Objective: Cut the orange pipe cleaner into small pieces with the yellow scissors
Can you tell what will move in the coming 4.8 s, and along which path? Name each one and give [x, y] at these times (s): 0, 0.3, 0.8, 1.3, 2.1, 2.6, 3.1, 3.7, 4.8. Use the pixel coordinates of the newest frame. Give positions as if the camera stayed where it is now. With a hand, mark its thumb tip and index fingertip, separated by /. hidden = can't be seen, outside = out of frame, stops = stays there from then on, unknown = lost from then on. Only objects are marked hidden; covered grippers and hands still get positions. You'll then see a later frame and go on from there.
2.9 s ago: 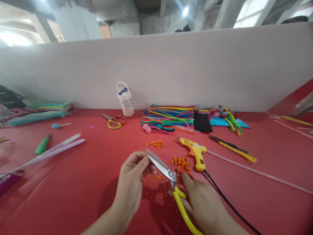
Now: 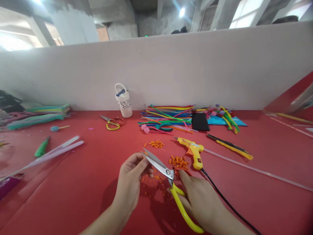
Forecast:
large yellow-handled scissors: [172, 182] [172, 182] [172, 181] [173, 182] [171, 183] [170, 184] [171, 183] [185, 172] [180, 173]
short orange pipe cleaner piece: [146, 155] [145, 155] [144, 156] [145, 154] [144, 154] [143, 154] [143, 155] [173, 185] [158, 162]
left hand: [148, 159]/[149, 163] [147, 159]/[149, 162] [147, 158]/[150, 160] [146, 157]/[149, 161] [146, 159]/[148, 159] [146, 158]/[149, 158] [147, 157]/[149, 158] [176, 189]/[174, 190] [159, 165]/[157, 169]
right hand: [173, 186]/[180, 186] [173, 186]/[179, 186] [177, 186]/[182, 186] [171, 187]/[180, 186] [170, 188]/[178, 186] [170, 189]/[178, 187] [171, 187]/[179, 187] [174, 180]/[178, 185] [174, 182]/[188, 186]

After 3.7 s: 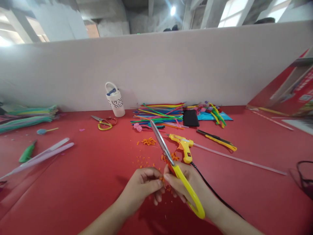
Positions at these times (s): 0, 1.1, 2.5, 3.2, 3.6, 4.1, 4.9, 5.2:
large yellow-handled scissors: [174, 166] [170, 168] [163, 178] [162, 179] [163, 178] [167, 171] [170, 166] [173, 166]
short orange pipe cleaner piece: [163, 180] [149, 159] [135, 152] [133, 152] [133, 152] [150, 164] [161, 173] [163, 178]
left hand: [165, 183]/[164, 184] [150, 162]/[147, 166] [136, 157]/[135, 159] [135, 157]/[133, 161] [136, 157]/[134, 161] [149, 167]/[148, 169] [161, 176]/[159, 181] [163, 180]/[162, 184]
right hand: [164, 175]/[167, 179] [164, 176]/[177, 180] [163, 183]/[170, 181] [162, 184]/[170, 182] [164, 181]/[171, 181] [162, 178]/[168, 182] [162, 174]/[164, 175] [164, 175]/[167, 180]

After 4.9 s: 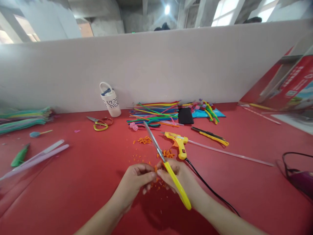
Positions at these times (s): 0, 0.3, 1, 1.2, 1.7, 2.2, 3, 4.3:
large yellow-handled scissors: [165, 163] [168, 163] [172, 151] [177, 144] [178, 151] [176, 152] [167, 166] [174, 166]
short orange pipe cleaner piece: hidden hidden hidden hidden hidden [138, 142] [159, 174] [160, 171]
left hand: [156, 172]/[154, 178] [158, 177]/[157, 180] [146, 160]/[146, 170] [143, 157]/[142, 169] [133, 146]/[135, 149] [139, 145]/[141, 149] [155, 175]/[158, 179] [152, 171]/[147, 183]
right hand: [158, 171]/[159, 172] [159, 172]/[162, 176] [171, 161]/[176, 163] [174, 153]/[178, 156] [171, 156]/[174, 160] [169, 158]/[174, 160] [163, 175]/[167, 177] [168, 173]/[170, 175]

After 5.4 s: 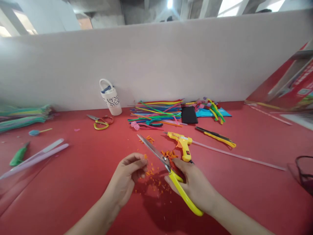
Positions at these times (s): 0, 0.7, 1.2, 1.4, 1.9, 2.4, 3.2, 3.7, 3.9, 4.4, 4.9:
large yellow-handled scissors: [170, 172] [164, 176] [163, 176] [163, 177] [162, 177] [162, 177] [162, 176] [174, 165] [175, 166] [168, 172] [164, 176]
short orange pipe cleaner piece: [146, 158] [135, 152] [132, 151] [132, 150] [131, 150] [131, 150] [130, 150] [160, 172] [164, 180] [144, 158] [134, 150]
left hand: [146, 161]/[144, 163] [136, 155]/[134, 157] [133, 155]/[131, 158] [133, 156]/[131, 159] [133, 155]/[130, 158] [133, 154]/[130, 158] [133, 154]/[130, 157] [159, 174]/[160, 177] [164, 182]/[165, 184] [146, 160]/[143, 162] [135, 155]/[135, 157]
right hand: [169, 178]/[177, 179] [164, 179]/[172, 178] [168, 180]/[172, 176] [167, 180]/[172, 178] [166, 180]/[172, 178] [167, 181]/[172, 180] [167, 178]/[174, 178] [164, 172]/[166, 177] [164, 173]/[168, 180] [163, 180]/[177, 180] [163, 181]/[171, 179]

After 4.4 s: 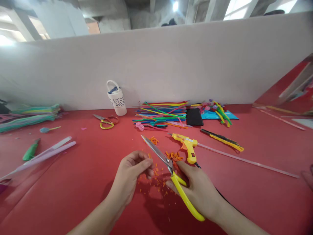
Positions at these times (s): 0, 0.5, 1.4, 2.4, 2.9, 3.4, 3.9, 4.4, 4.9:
short orange pipe cleaner piece: [150, 157] [140, 149] [140, 151] [168, 182] [168, 181] [143, 153] [140, 151] [139, 150] [156, 164]
left hand: [151, 160]/[149, 162] [141, 154]/[141, 157] [141, 153]/[142, 154] [172, 189]/[171, 190] [169, 185]/[168, 184] [143, 154]/[144, 158] [142, 153]/[143, 157] [142, 153]/[142, 156] [157, 165]/[156, 168]
right hand: [168, 180]/[183, 181] [168, 181]/[176, 180] [170, 182]/[178, 182] [171, 184]/[175, 185] [173, 183]/[176, 183] [165, 184]/[177, 181] [169, 181]/[176, 178] [170, 180]/[177, 179] [169, 173]/[175, 179]

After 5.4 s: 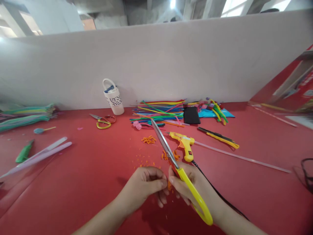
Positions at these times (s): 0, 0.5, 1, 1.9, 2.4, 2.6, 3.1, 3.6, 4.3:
large yellow-handled scissors: [178, 169] [170, 173] [166, 176] [167, 175] [167, 176] [167, 176] [168, 175] [175, 173] [176, 171]
short orange pipe cleaner piece: [169, 185] [146, 156] [137, 149] [136, 148] [136, 148] [136, 149] [136, 149] [150, 157] [166, 181]
left hand: [169, 183]/[168, 186] [149, 160]/[146, 160] [140, 153]/[139, 156] [138, 152]/[140, 155] [138, 152]/[139, 155] [138, 153]/[139, 155] [137, 152]/[138, 155] [150, 160]/[150, 162] [168, 184]/[168, 183]
right hand: [168, 179]/[173, 183] [164, 181]/[179, 182] [163, 183]/[174, 178] [167, 179]/[174, 175] [167, 179]/[175, 178] [168, 178]/[176, 180] [166, 177]/[176, 180] [167, 179]/[172, 182] [168, 178]/[172, 180]

